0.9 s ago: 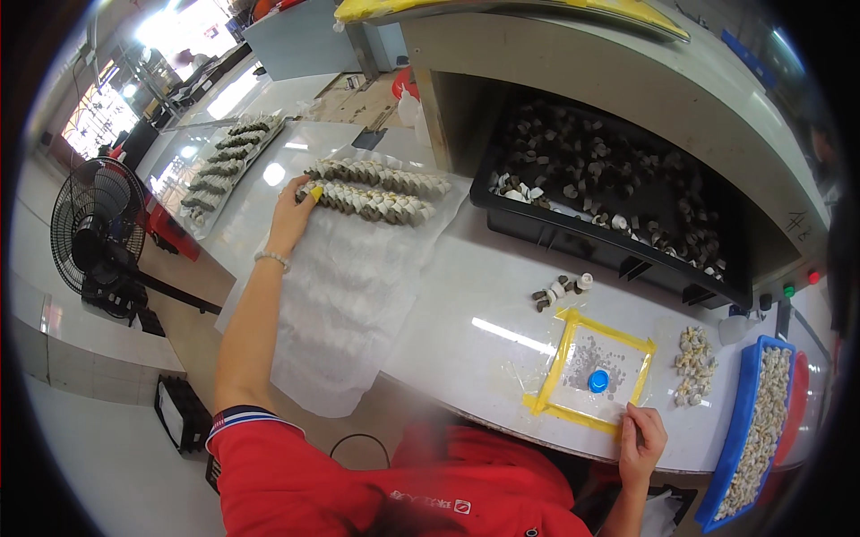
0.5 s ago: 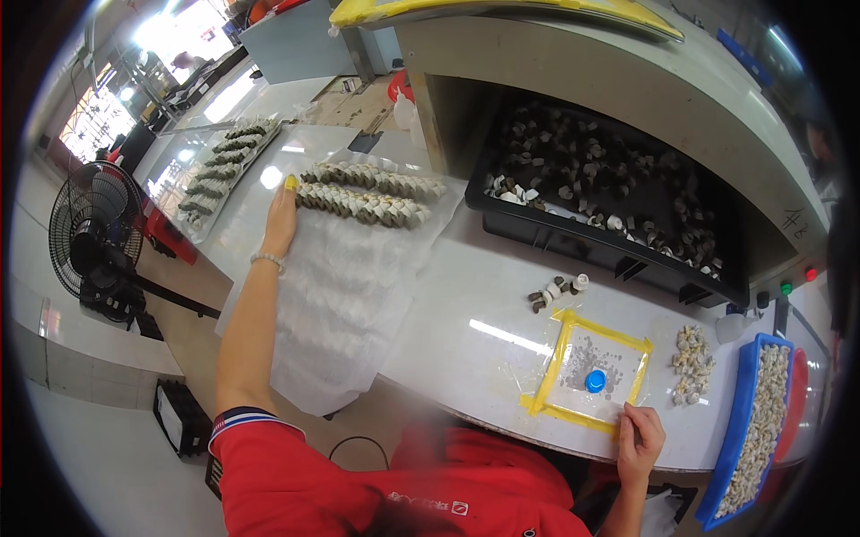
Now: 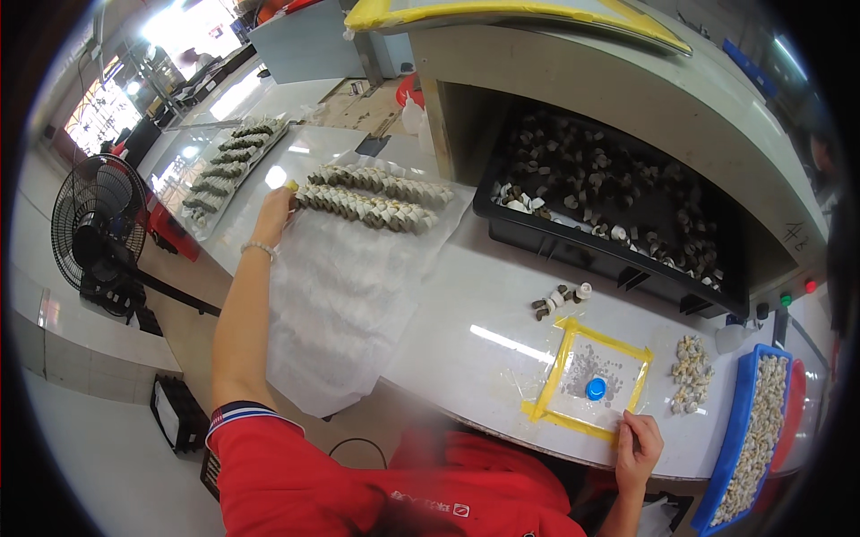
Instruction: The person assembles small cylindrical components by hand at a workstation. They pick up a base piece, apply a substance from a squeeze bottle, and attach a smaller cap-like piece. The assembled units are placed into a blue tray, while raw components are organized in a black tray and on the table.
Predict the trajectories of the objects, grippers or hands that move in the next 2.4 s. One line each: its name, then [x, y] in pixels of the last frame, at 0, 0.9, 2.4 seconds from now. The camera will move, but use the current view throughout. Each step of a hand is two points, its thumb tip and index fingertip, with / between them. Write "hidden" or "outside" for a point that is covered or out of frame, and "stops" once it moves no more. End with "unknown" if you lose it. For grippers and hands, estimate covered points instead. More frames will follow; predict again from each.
small white and dark cylindrical component: [293, 199] [269, 185] [393, 245]
left hand: [290, 187]/[298, 187] [275, 182]/[271, 173] [401, 251]/[395, 230]

